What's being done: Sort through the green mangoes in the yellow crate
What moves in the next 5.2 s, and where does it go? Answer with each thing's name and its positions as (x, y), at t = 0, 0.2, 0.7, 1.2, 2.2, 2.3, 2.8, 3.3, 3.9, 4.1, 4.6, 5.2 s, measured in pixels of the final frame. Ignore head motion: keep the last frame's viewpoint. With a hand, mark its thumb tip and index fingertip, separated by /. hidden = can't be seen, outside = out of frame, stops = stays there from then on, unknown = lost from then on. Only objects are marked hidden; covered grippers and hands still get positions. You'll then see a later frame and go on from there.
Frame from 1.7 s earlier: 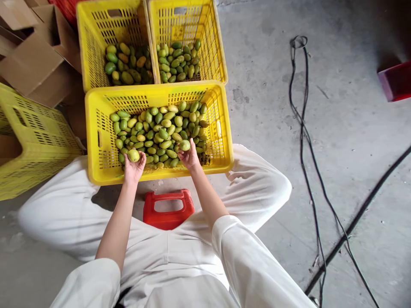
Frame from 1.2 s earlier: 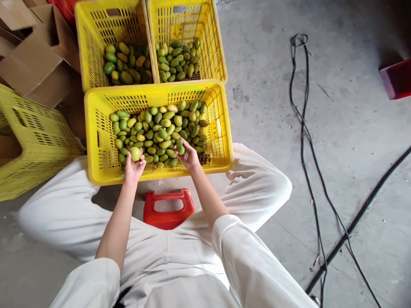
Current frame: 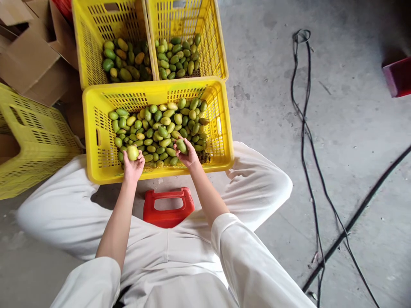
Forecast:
pale yellow-green mango: (132, 153) (132, 153) (136, 154) (137, 157) (132, 156) (133, 156) (135, 157) (134, 156) (137, 159) (152, 161) (159, 164) (157, 163)
dark green mango: (182, 146) (186, 144) (185, 143) (181, 151) (187, 149) (187, 149) (181, 145) (189, 147) (182, 152) (185, 152) (147, 112) hidden
left hand: (125, 148)/(134, 146) (125, 149)/(134, 145) (131, 150)/(137, 147) (136, 153)/(137, 151) (125, 152)/(132, 151) (126, 152)/(133, 151) (129, 149)/(135, 148) (124, 149)/(135, 151) (140, 153)/(137, 154) (156, 159)/(154, 157) stops
right hand: (185, 137)/(181, 137) (189, 137)/(184, 135) (190, 137)/(188, 137) (181, 143)/(183, 143) (187, 138)/(187, 142) (186, 138)/(186, 142) (182, 139)/(181, 137) (195, 136)/(187, 143) (183, 144)/(182, 147) (185, 145)/(184, 148) (151, 105)/(150, 108) (180, 158)/(179, 160)

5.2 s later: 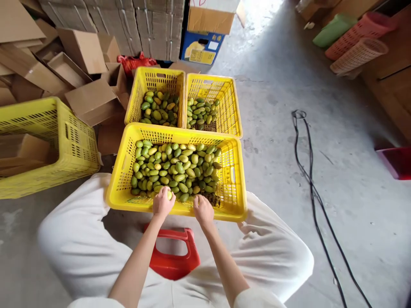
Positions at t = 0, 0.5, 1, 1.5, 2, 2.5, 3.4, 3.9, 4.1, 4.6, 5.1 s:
pale yellow-green mango: (169, 195) (182, 174) (224, 107) hidden hidden hidden hidden hidden hidden hidden hidden
elongated yellow-green mango: hidden hidden hidden hidden hidden hidden (196, 183) (195, 184) (195, 183) (199, 193) (197, 190)
left hand: (170, 193)/(170, 192) (183, 167)/(185, 169) unknown
right hand: (194, 196)/(191, 198) (194, 196)/(193, 200) (194, 198)/(193, 202) (191, 196)/(194, 189) (185, 184)/(183, 176) (180, 183)/(177, 175) (199, 177)/(194, 180) (198, 181)/(196, 180) (198, 183)/(200, 182) (201, 187)/(202, 185) (200, 183)/(196, 184)

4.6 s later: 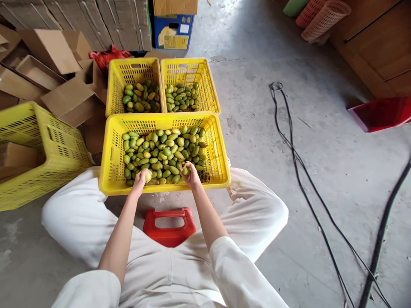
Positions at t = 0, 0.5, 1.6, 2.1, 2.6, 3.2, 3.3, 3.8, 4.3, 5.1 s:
light green mango: (148, 175) (145, 172) (139, 174) (141, 172) (142, 170) (141, 171) (143, 171) (137, 172) (141, 173) (140, 175)
left hand: (148, 169)/(150, 174) (145, 166)/(147, 166) (140, 167)/(138, 167) (140, 166)/(141, 166) (141, 164)/(142, 166) (138, 166)/(141, 163) (141, 166)/(142, 163) (133, 165)/(138, 168) (140, 168)/(141, 167) (145, 168)/(142, 168)
right hand: (187, 163)/(188, 163) (185, 160)/(182, 163) (181, 164)/(179, 160) (178, 166)/(178, 161) (185, 158)/(182, 165) (180, 166)/(182, 161) (178, 167)/(180, 160) (191, 157)/(187, 163) (185, 161)/(185, 159) (179, 166)/(182, 163)

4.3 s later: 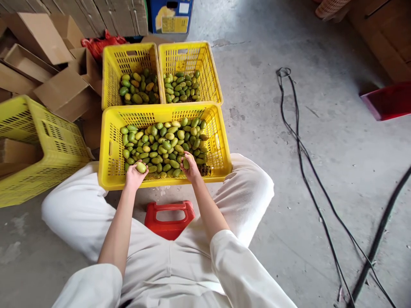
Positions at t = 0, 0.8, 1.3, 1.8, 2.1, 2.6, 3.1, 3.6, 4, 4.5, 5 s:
left hand: (139, 163)/(140, 161) (144, 162)/(142, 163) (145, 162)/(143, 163) (137, 161)/(137, 164) (147, 163)/(144, 162) (154, 167)/(147, 164) (153, 165)/(147, 165) (136, 162)/(138, 162) (130, 161)/(134, 160) stops
right hand: (185, 155)/(185, 153) (179, 160)/(182, 157) (178, 160)/(184, 155) (177, 156)/(182, 159) (177, 159)/(180, 159) (187, 153)/(184, 155) (185, 157)/(184, 154) (186, 152)/(183, 157) (185, 155)/(186, 157) (186, 154)/(186, 156) (180, 158)/(180, 155)

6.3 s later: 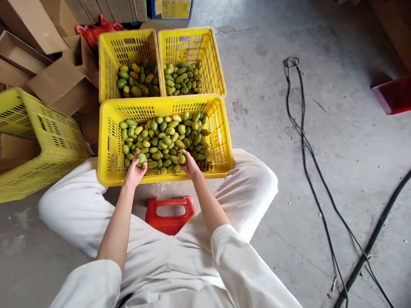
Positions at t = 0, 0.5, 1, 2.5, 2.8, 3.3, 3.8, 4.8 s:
left hand: (140, 158)/(140, 151) (133, 155)/(139, 159) (137, 156)/(141, 156) (134, 157)/(139, 156) (131, 156)/(137, 158) (133, 159)/(135, 155) (130, 154)/(135, 154) (140, 154)/(147, 158)

